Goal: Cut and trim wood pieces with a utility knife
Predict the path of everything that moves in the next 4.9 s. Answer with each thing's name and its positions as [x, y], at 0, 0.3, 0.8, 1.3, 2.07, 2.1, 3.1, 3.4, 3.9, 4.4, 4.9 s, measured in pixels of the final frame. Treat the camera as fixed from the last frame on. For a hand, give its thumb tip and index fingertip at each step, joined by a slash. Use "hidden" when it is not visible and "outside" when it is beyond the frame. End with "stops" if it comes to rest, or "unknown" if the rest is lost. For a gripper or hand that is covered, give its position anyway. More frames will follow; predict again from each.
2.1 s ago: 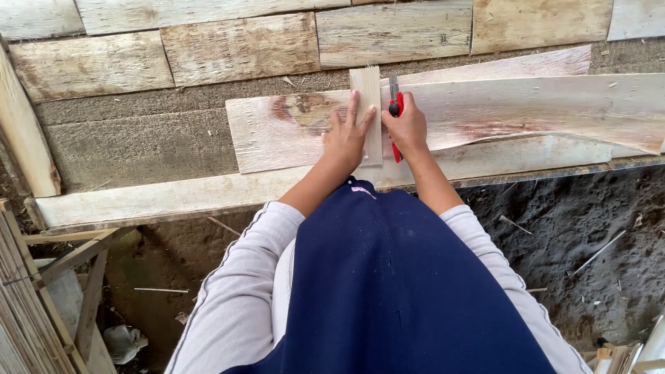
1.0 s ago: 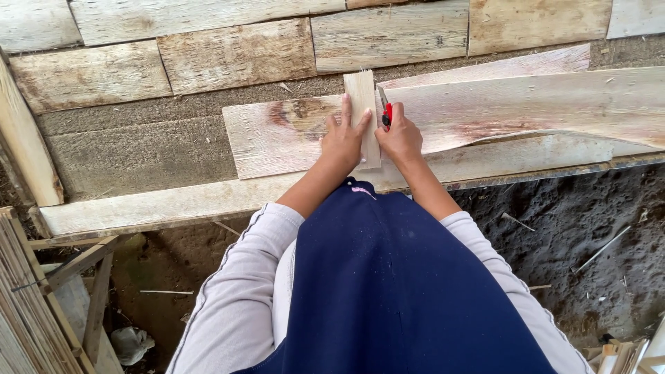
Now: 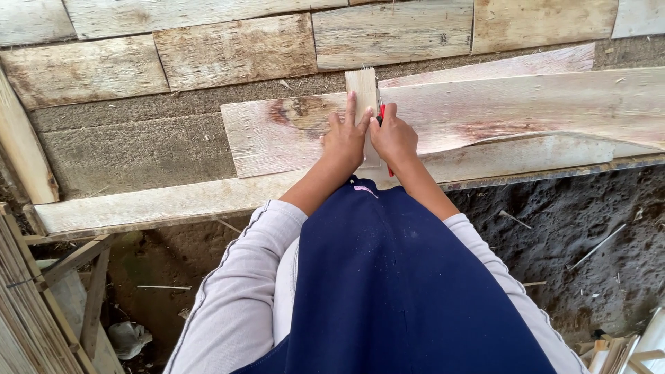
red utility knife: [381, 117] [381, 115] [382, 139] [382, 172] [385, 126] [384, 123] [379, 114] [380, 129] [381, 170] [383, 171] [378, 113]
right hand: [375, 120]/[387, 116] [374, 117]/[386, 113] [373, 147]/[386, 141] [375, 183]/[387, 179] [376, 134]/[389, 128] [375, 130]/[388, 124] [373, 117]/[384, 110] [374, 135]/[387, 129] [376, 178]/[388, 172] [377, 181]/[388, 177] [371, 117]/[384, 113]

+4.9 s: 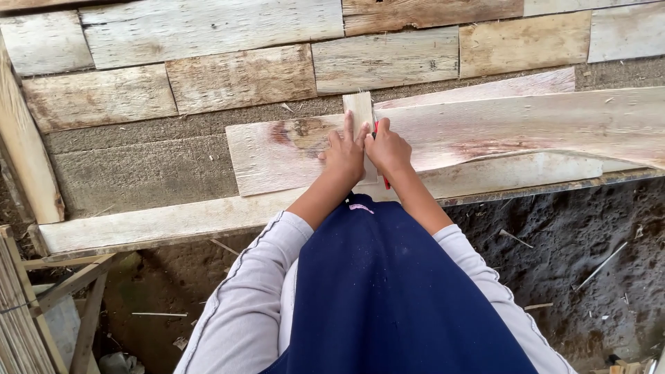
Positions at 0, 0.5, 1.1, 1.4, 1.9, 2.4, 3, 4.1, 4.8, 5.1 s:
red utility knife: [375, 132] [376, 147] [379, 187] [385, 197] [468, 169] [455, 176] [478, 165] [381, 174] [378, 177] [380, 181]
long veneer sheet with dark streak: [519, 126] [519, 126] [519, 126] [519, 126] [525, 123] [554, 134] [542, 144] [527, 155] stops
right hand: [368, 136]/[381, 131] [373, 154]/[383, 148] [372, 198]/[384, 192] [375, 207]/[387, 201] [458, 162]/[474, 161] [448, 170]/[453, 165] [464, 156]/[477, 154] [373, 185]/[385, 180] [373, 189]/[382, 185] [373, 195]/[383, 191]

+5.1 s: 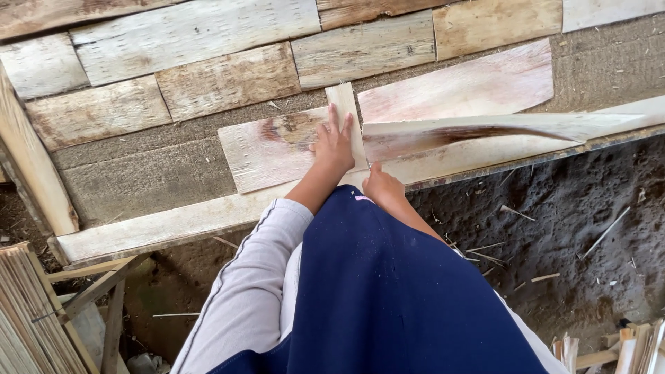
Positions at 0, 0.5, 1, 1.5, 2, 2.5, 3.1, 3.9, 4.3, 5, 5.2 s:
red utility knife: [370, 168] [371, 167] [371, 166] [370, 168] [371, 170] [372, 171] [376, 170] [385, 167] [383, 169] [382, 170] [388, 165]
small wooden guide strip: [347, 128] [347, 129] [350, 135] [348, 131] [355, 119] [363, 143] [349, 144] [340, 149] [344, 152] [314, 188] [299, 216]
long veneer sheet with dark streak: [499, 129] [499, 129] [499, 129] [499, 129] [499, 129] [499, 129] [499, 129] [481, 105] [476, 106] [489, 114] [506, 106]
left hand: [342, 161]/[347, 116] [342, 159]/[347, 116] [341, 161]/[346, 116] [341, 156]/[347, 115] [342, 161]/[348, 116] [351, 165]/[345, 112] [332, 120]/[324, 97] [358, 150]/[348, 134] [370, 168]/[353, 147] [365, 161]/[356, 129] [373, 177]/[375, 160]
right hand: [364, 182]/[374, 177] [368, 176]/[375, 175] [366, 178]/[376, 177] [365, 176]/[374, 173] [358, 179]/[367, 174] [366, 178]/[374, 176] [366, 182]/[368, 169] [379, 146]/[391, 149] [380, 150]/[389, 149] [380, 150]/[391, 150] [382, 148]/[396, 146]

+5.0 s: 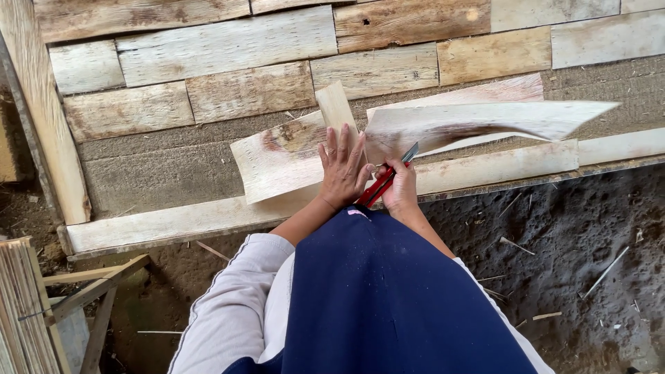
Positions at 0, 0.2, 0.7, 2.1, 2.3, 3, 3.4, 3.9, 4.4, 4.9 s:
red utility knife: [387, 178] [393, 172] [394, 170] [402, 177] [408, 176] [400, 174] [405, 183] [400, 186] [378, 169] [369, 165]
small wooden guide strip: [340, 122] [336, 126] [331, 123] [249, 133] stops
long veneer sheet with dark streak: [485, 122] [500, 113] [498, 112] [505, 119] [499, 88] [438, 65] [514, 112] [466, 114] [479, 106] [479, 106]
short veneer piece with knot: [296, 155] [295, 155] [300, 153] [309, 156] [311, 157] [310, 160] [307, 164] [299, 161] [297, 162] [294, 162]
left hand: [371, 165]/[364, 134] [378, 181]/[381, 164] [353, 175]/[362, 166] [346, 166]/[365, 173] [352, 168]/[366, 173] [358, 173]/[366, 179] [352, 172]/[360, 176] [341, 163]/[353, 169] [364, 172]/[361, 146] [359, 167]/[361, 144]
right hand: [385, 158]/[395, 159] [388, 155]/[400, 155] [389, 153]/[403, 149] [397, 160]/[411, 157] [399, 166]/[409, 162] [394, 174]/[400, 174] [395, 162]/[409, 164] [391, 180]/[398, 168] [370, 181]/[378, 169] [370, 183]/[375, 175]

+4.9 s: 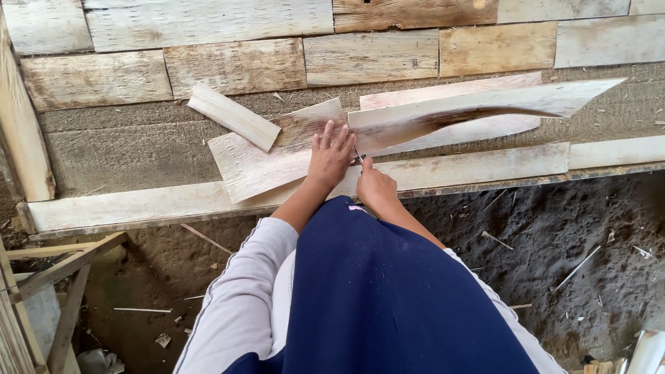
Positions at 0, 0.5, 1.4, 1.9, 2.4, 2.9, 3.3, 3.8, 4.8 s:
red utility knife: [361, 160] [360, 159] [364, 166] [362, 162] [363, 162] [359, 161] [367, 166] [366, 152] [349, 135]
long veneer sheet with dark streak: [475, 109] [475, 109] [475, 109] [475, 109] [475, 109] [475, 109] [475, 109] [466, 121] [453, 96]
short veneer piece with knot: [282, 151] [282, 150] [280, 149] [281, 149] [281, 149] [282, 148] [281, 147] [273, 139] [268, 137]
left hand: [350, 160]/[354, 136] [350, 159]/[354, 139] [348, 161]/[354, 138] [350, 161]/[354, 138] [346, 160]/[355, 137] [345, 159]/[355, 137] [349, 164]/[355, 127] [344, 154]/[342, 152] [305, 159]/[295, 129]
right hand: [360, 178]/[366, 170] [360, 177]/[365, 171] [360, 182]/[367, 176] [361, 182]/[366, 176] [361, 182]/[366, 176] [361, 183]/[366, 176] [362, 180]/[369, 172] [356, 160]/[357, 138] [330, 124]/[340, 119]

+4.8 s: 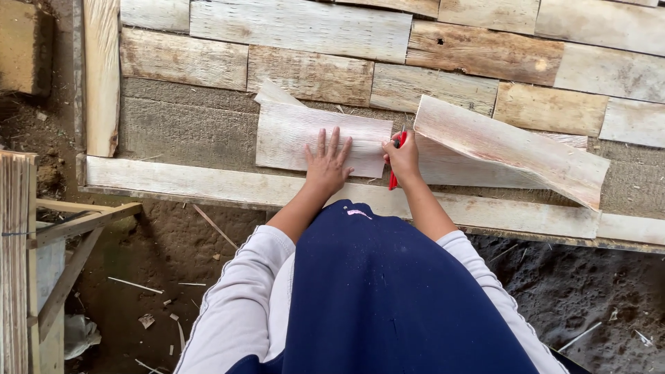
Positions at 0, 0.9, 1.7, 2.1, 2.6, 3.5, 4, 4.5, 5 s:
red utility knife: [398, 156] [402, 141] [433, 137] [448, 135] [424, 157] [405, 161] [403, 151] [376, 135] [348, 142]
small wooden guide strip: [274, 95] [274, 95] [288, 104] [430, 81] [459, 100] stops
short veneer piece with knot: [323, 141] [303, 123] [311, 129] [332, 150] [334, 145] [338, 133] stops
left hand: [353, 169]/[350, 139] [335, 101]/[321, 102] [338, 106]/[330, 103] [359, 124]/[351, 127] [360, 129]/[360, 120] [342, 166]/[343, 136] [336, 166]/[343, 141] [331, 163]/[334, 137] [327, 159]/[314, 121]
right hand: [383, 142]/[393, 139] [393, 131]/[399, 121] [368, 119]/[376, 118] [427, 126]/[436, 127] [397, 149]/[417, 146] [391, 145]/[402, 148] [386, 148]/[400, 147] [361, 149]/[379, 134] [338, 141]/[350, 146]

